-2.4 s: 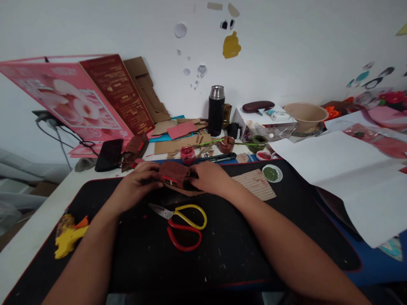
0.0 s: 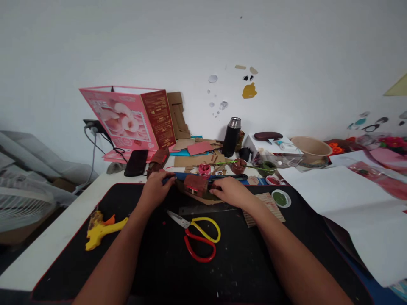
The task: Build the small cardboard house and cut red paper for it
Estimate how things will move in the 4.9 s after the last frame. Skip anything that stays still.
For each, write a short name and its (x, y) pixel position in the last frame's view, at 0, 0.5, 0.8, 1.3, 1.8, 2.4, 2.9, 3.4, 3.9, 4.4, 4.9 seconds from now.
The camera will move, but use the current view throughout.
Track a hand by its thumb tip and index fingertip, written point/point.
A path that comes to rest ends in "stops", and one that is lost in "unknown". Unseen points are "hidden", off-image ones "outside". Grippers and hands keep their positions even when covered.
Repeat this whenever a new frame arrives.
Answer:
cardboard boat with red-brown cabin: (196, 187) (197, 186) (199, 184) (197, 179) (190, 188) (188, 192) (184, 210) (190, 226) (200, 186) (206, 178) (206, 178)
left hand: (174, 177)/(175, 175) (178, 178)/(175, 178) (182, 180)/(175, 182) (181, 179)/(174, 181) (179, 179)/(172, 177) (173, 177)/(169, 173) (180, 180)/(175, 176) (193, 187)/(191, 182) (165, 168)/(168, 173) (195, 204)/(196, 196) (192, 195)/(191, 200)
right hand: (212, 190)/(215, 193) (213, 186)/(215, 189) (213, 181)/(215, 185) (216, 171)/(217, 176) (211, 175)/(213, 181) (221, 164)/(222, 173) (201, 184)/(205, 191) (191, 195)/(198, 202) (212, 167)/(213, 177) (219, 162)/(219, 171) (220, 162)/(220, 170)

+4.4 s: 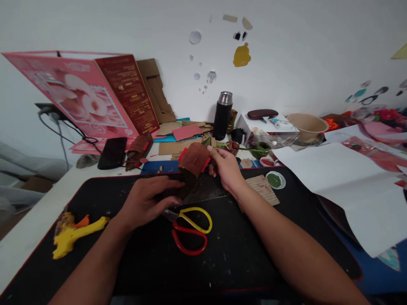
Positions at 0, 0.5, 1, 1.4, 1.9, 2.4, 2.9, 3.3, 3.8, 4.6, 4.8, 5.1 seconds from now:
cardboard boat with red-brown cabin: (193, 165) (193, 166) (211, 149) (199, 157) (195, 163) (214, 146) (204, 154) (197, 164) (187, 152) (182, 157) (181, 160) (180, 160)
left hand: (180, 198)/(181, 187) (176, 188)/(175, 193) (50, 153)/(57, 172) (172, 182)/(173, 157) (193, 192)/(189, 189) (114, 154)/(119, 161) (138, 159)/(130, 137) (189, 196)/(187, 172) (166, 169)/(167, 169) (158, 168)/(156, 170) (159, 173)/(157, 175) (155, 172)/(154, 174)
right hand: (207, 145)/(208, 157) (208, 145)/(209, 155) (225, 135)/(225, 148) (218, 140)/(217, 152) (212, 143)/(212, 154) (227, 134)/(228, 147) (221, 138)/(221, 150) (214, 142)/(214, 153) (214, 142)/(211, 154) (211, 145)/(209, 154) (209, 148)/(207, 154) (206, 152)/(204, 157)

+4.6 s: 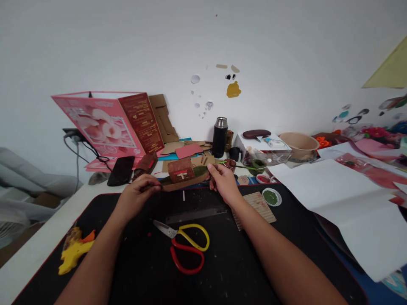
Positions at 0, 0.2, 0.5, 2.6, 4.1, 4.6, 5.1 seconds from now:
cardboard boat with red-brown cabin: (182, 175) (181, 178) (180, 178) (179, 177) (188, 187) stops
left hand: (161, 185)/(159, 187) (161, 190)/(160, 191) (158, 189)/(157, 190) (174, 172)/(171, 166) (170, 196)/(171, 193) (176, 186)/(177, 175) (177, 190)/(179, 179)
right hand: (207, 164)/(207, 171) (206, 167)/(205, 172) (203, 170)/(203, 174) (206, 168)/(205, 171) (206, 176)/(205, 180) (201, 178)/(199, 179) (199, 179)/(197, 181)

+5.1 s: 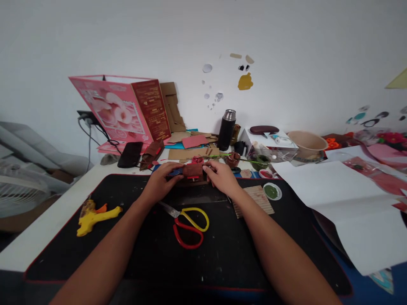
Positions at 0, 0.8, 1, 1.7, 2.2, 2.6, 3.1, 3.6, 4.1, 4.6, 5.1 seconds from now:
cardboard boat with red-brown cabin: (193, 174) (193, 174) (193, 174) (192, 175) (192, 174) (192, 174) (192, 174) (193, 175) (189, 174) (179, 171) (180, 171)
left hand: (182, 175)/(184, 166) (183, 175)/(185, 166) (184, 175)/(185, 165) (149, 157)/(153, 155) (154, 160)/(153, 161) (147, 159)/(151, 170) (163, 167)/(161, 161) (177, 185)/(177, 183) (170, 176)/(167, 174) (164, 174)/(160, 172) (163, 172)/(162, 160)
right hand: (204, 168)/(202, 169) (204, 169)/(201, 171) (204, 169)/(201, 171) (207, 165)/(204, 167) (209, 162)/(207, 165) (209, 162)/(207, 165) (207, 163)/(206, 164) (214, 159)/(213, 161) (208, 165)/(210, 171) (200, 170)/(197, 176) (196, 175)/(196, 178)

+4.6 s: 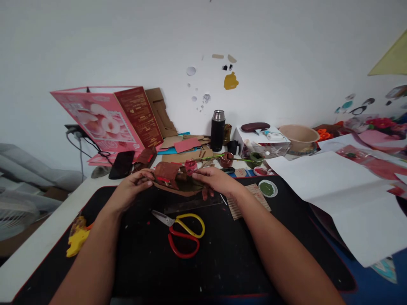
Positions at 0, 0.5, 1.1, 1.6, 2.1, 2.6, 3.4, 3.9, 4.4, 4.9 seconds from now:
cardboard boat with red-brown cabin: (170, 178) (170, 177) (168, 179) (123, 167) (104, 170) (114, 171) hidden hidden (126, 179) (149, 182)
green-handled paintbrush: (209, 158) (209, 158) (209, 158) (209, 158) (209, 158) (209, 158) (204, 159) (202, 152) (201, 145) (202, 145)
left hand: (155, 182)/(151, 180) (153, 180)/(153, 168) (157, 170)/(164, 167) (121, 162)/(126, 159) (104, 166)/(109, 160) (113, 166)/(118, 161) unknown
right hand: (190, 175)/(189, 180) (186, 180)/(187, 183) (176, 188)/(177, 189) (193, 162)/(195, 169) (219, 159)/(222, 167) (210, 161)/(210, 160) (206, 153)/(209, 154) unknown

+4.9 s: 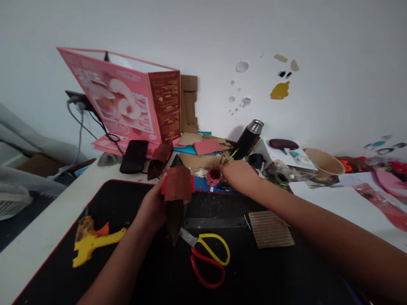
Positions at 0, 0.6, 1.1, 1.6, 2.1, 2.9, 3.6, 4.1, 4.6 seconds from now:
cardboard boat with red-brown cabin: (177, 195) (185, 196) (199, 204) (205, 201) (207, 198) stops
left hand: (170, 175)/(176, 178) (179, 177)/(184, 180) (192, 184)/(190, 181) (201, 186)/(196, 183) (196, 189)/(188, 181) unknown
right hand: (226, 170)/(222, 171) (224, 176)/(219, 176) (228, 197)/(220, 194) (225, 203)/(217, 199) (225, 203)/(218, 201) (226, 204)/(217, 201) (224, 205)/(215, 201) (227, 205)/(218, 201) (252, 185)/(242, 183)

